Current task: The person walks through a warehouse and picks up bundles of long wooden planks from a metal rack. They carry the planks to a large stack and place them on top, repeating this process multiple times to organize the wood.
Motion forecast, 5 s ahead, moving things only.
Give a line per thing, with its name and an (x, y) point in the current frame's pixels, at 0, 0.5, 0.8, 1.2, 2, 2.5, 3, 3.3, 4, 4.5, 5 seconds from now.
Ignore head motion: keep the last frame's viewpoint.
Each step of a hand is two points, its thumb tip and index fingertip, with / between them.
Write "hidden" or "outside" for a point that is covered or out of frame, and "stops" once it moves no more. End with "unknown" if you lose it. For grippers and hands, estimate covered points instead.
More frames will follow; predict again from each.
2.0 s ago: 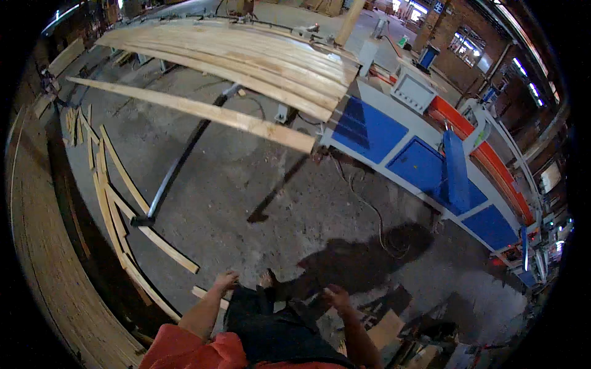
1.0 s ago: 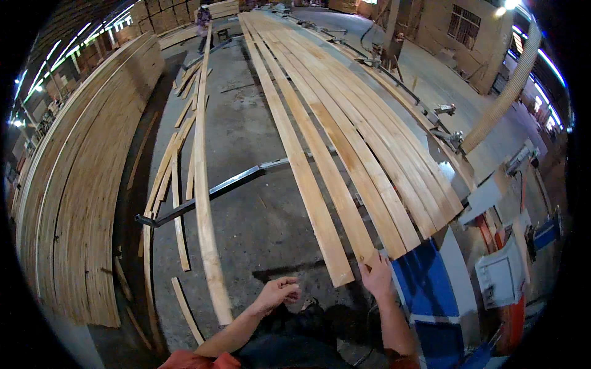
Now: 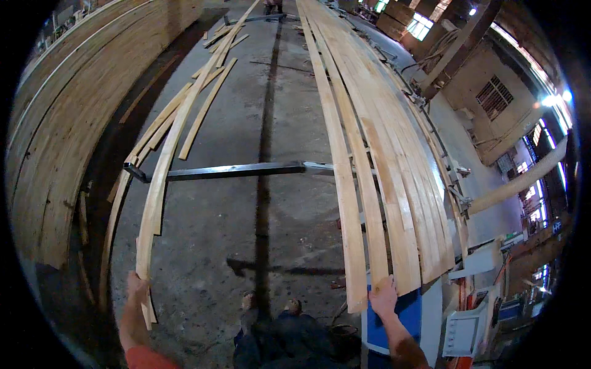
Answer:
long thin wooden plank: (170, 148) (450, 214) stops
bundle of five wooden planks: (365, 157) (371, 186) (361, 193) (357, 190) (341, 181) (347, 181) (358, 189) (355, 183) (361, 161) (359, 167) (320, 137)
left hand: (150, 284)/(139, 276) (333, 284)/(335, 283) (361, 276)/(359, 273) (395, 276)/(380, 263) (375, 284)/(363, 268) (389, 276)/(369, 258) (396, 274)/(369, 254) (395, 276)/(366, 256) (398, 273)/(372, 256) (398, 273)/(373, 258) (360, 258)/(327, 253)
right hand: (372, 292)/(393, 276) (368, 299)/(386, 280) (378, 297)/(395, 274) (383, 301)/(386, 284) (378, 291)/(387, 272) (397, 286)/(407, 270) (398, 285)/(390, 276) (404, 276)/(410, 261) (402, 260)/(388, 261) (396, 259)/(375, 259) (359, 247)/(339, 244)

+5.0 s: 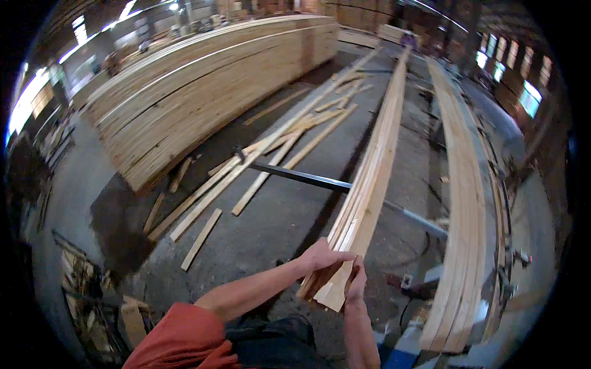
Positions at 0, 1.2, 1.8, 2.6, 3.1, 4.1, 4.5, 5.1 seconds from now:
bundle of five wooden planks: (374, 175) (171, 127) (129, 97) (107, 81) (108, 87) (120, 92) stops
left hand: (346, 257)/(330, 249) (137, 137)/(147, 145) (105, 109)/(112, 114) (82, 106)/(85, 107) (80, 95)/(82, 94) (100, 134)/(106, 135) (115, 171)/(122, 172) (134, 234)/(142, 237)
right hand: (358, 259)/(346, 252) (159, 144)/(165, 150) (114, 110)/(117, 113) (95, 90)/(95, 94) (99, 96)/(100, 100) (108, 105)/(115, 107) (113, 138)/(122, 137) (129, 260)/(136, 260)

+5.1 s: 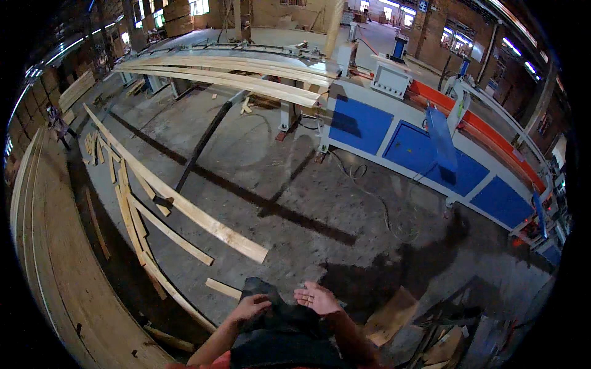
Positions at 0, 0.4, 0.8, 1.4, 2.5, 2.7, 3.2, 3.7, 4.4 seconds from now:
bundle of three wooden planks: (235, 77) (235, 77) (235, 77) (263, 78) (257, 78) (255, 80) (256, 81) (259, 87) (263, 83)
long pale wooden plank: (245, 63) (245, 63) (245, 63) (245, 63) (245, 63) (245, 63) (245, 63) (245, 63) (291, 51)
long pale wooden plank: hidden (270, 70) (270, 70) (270, 70) (270, 70) (270, 70) (270, 70) (270, 70) (272, 87)
left hand: (267, 302)/(267, 298) (286, 236)/(288, 241) (301, 154)/(300, 158) (299, 98)/(300, 106) (303, 103)/(307, 108) (299, 106)/(305, 109) (294, 110)/(304, 111) (293, 114)/(306, 107) (294, 109)/(306, 102)
right hand: (310, 285)/(303, 285) (342, 225)/(336, 223) (329, 151)/(329, 156) (321, 92)/(319, 85) (311, 104)/(310, 108) (310, 103)/(308, 107) (307, 104)/(306, 107) (310, 94)/(307, 94) (307, 88)/(309, 88)

